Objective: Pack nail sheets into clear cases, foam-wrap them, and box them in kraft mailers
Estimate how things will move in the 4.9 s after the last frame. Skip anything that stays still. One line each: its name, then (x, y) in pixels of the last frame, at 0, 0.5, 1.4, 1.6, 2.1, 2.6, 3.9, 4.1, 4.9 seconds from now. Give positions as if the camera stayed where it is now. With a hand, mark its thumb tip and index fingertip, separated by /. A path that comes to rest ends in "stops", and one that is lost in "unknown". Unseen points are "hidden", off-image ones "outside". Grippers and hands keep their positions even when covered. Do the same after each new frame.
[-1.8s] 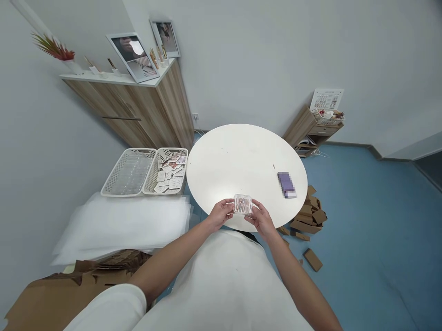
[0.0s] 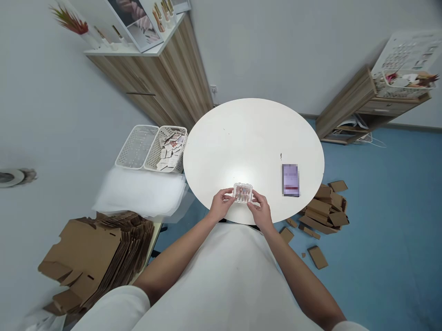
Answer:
clear plastic case with nail sheet: (242, 193) (234, 184) (193, 165) (194, 164) (192, 161) stops
left hand: (236, 198)/(234, 190) (226, 191)/(226, 182) (191, 172)/(190, 164) (191, 171)/(189, 163) (190, 171)/(187, 162) (190, 169)/(189, 161) (189, 176)/(187, 168) (189, 179)/(189, 173) (176, 212)/(176, 208)
right hand: (249, 203)/(253, 191) (237, 194)/(242, 182) (196, 173)/(201, 164) (196, 172)/(201, 163) (194, 170)/(201, 162) (193, 168)/(200, 160) (198, 176)/(203, 172) (199, 182)/(203, 177) (193, 202)/(194, 197)

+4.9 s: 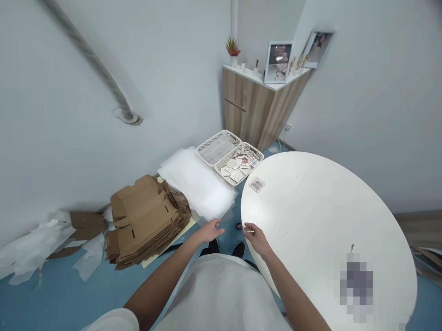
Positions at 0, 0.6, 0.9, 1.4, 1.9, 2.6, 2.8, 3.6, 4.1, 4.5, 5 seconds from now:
white foam wrap sheet: (198, 182) (198, 182) (198, 182) (192, 179) (192, 179) (190, 179) (189, 182) (205, 195) (239, 210) (288, 241) (295, 236)
left hand: (226, 230)/(222, 222) (205, 221)/(205, 210) (207, 209)/(205, 201) (206, 184)/(204, 188) (202, 186)/(203, 188) (195, 186)/(197, 188) (193, 185)/(196, 187) (203, 206)/(202, 200) unknown
right hand: (246, 232)/(245, 224) (213, 219)/(214, 211) (213, 211)/(215, 204) (208, 194)/(210, 185) (205, 197)/(202, 187) (197, 184)/(203, 179) (198, 184)/(205, 179) (217, 194)/(210, 184) (260, 227)/(260, 208) (313, 271)/(318, 251) (312, 273)/(315, 256)

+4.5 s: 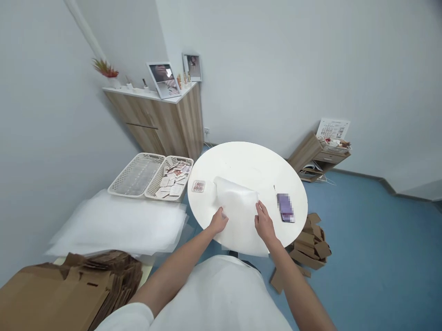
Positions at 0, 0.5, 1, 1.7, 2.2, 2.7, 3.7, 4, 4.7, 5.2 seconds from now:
clear plastic case with nail sheet: (199, 187) (199, 187) (199, 187) (199, 187) (199, 187) (197, 187) (246, 212) (246, 214) stops
white foam wrap sheet: (239, 211) (244, 205) stops
left hand: (226, 218)/(224, 208) (231, 217)/(227, 207) (230, 213)/(224, 202) (232, 223)/(235, 214) (227, 220)/(229, 209) (195, 199)/(190, 190) (240, 223)/(240, 213) (240, 225)/(241, 217) (236, 238)/(237, 227) (231, 228)/(233, 230)
right hand: (258, 217)/(255, 202) (262, 220)/(259, 208) (258, 217)/(257, 206) (253, 222)/(250, 213) (248, 219)/(246, 210) (199, 198)/(203, 190) (251, 227)/(249, 217) (250, 230)/(248, 220) (248, 232)/(246, 235) (249, 240)/(250, 230)

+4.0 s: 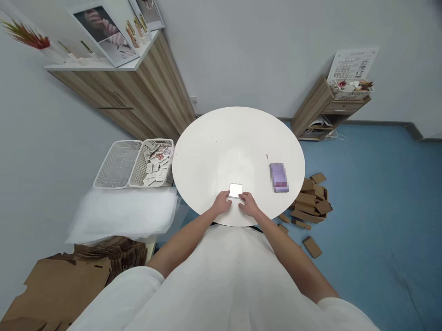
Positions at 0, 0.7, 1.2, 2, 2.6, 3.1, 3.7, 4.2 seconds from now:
white foam wrap sheet: (236, 179) (233, 181) (233, 183) (234, 179) (233, 177) (228, 191) stops
left hand: (229, 202)/(231, 193) (227, 214)/(227, 204) (220, 206)/(223, 207) (218, 197)/(223, 191) (228, 204)/(232, 196) (223, 214)/(225, 208) (220, 199)/(223, 196) (216, 196)/(214, 199)
right hand: (240, 206)/(239, 196) (238, 207)/(237, 210) (239, 215)/(240, 205) (247, 199)/(245, 196) (237, 206)/(236, 197) (231, 216)/(233, 212) (235, 198)/(235, 195) (242, 194)/(239, 192)

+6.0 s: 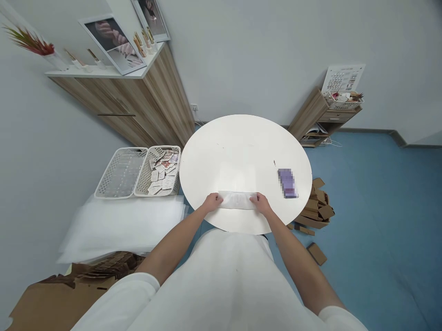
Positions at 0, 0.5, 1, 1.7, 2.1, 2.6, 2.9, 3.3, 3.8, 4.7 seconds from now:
white foam wrap sheet: (237, 196) (237, 197) (237, 203) (234, 197) (236, 196) (236, 197) (244, 203) (239, 204) (238, 202) (230, 199)
left hand: (222, 201)/(219, 204) (233, 209)/(232, 194) (234, 217)/(236, 205) (219, 197)/(217, 202) (223, 198)/(220, 189) (233, 212)/(236, 200) (242, 224)/(247, 209) (244, 226)/(251, 208) (238, 226)/(247, 215) (221, 205)/(219, 203)
right hand: (252, 199)/(251, 198) (244, 209)/(243, 197) (243, 217)/(243, 208) (247, 195)/(247, 193) (252, 199)/(256, 191) (248, 202)/(249, 203) (257, 207)/(257, 206) (250, 210)/(248, 205) (251, 215)/(248, 200) (240, 211)/(239, 197)

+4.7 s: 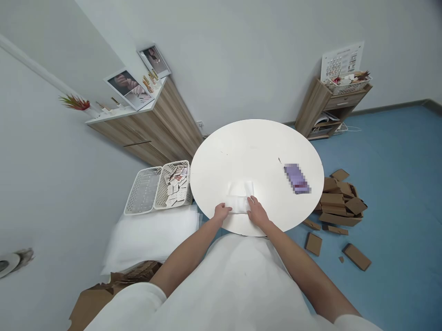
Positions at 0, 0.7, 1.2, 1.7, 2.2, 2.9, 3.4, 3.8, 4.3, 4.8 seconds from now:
white foam wrap sheet: (239, 201) (244, 195) (245, 196) (245, 195) (245, 201) (244, 203) (246, 201) (247, 202) (242, 202) (208, 186)
left hand: (231, 208)/(229, 207) (243, 206)/(242, 205) (244, 209)/(246, 205) (245, 210)/(246, 203) (243, 219)/(247, 205) (244, 209)/(240, 201) (240, 205)/(236, 204) (244, 206)/(237, 206) (238, 208)/(234, 205) (208, 195)/(204, 192)
right hand: (250, 212)/(248, 198) (248, 211)/(245, 199) (249, 203)/(247, 198) (249, 214)/(244, 200) (252, 217)/(246, 205) (250, 202)/(247, 200) (259, 200)/(258, 192) (252, 213)/(251, 205) (248, 209)/(245, 202) (211, 194)/(213, 187)

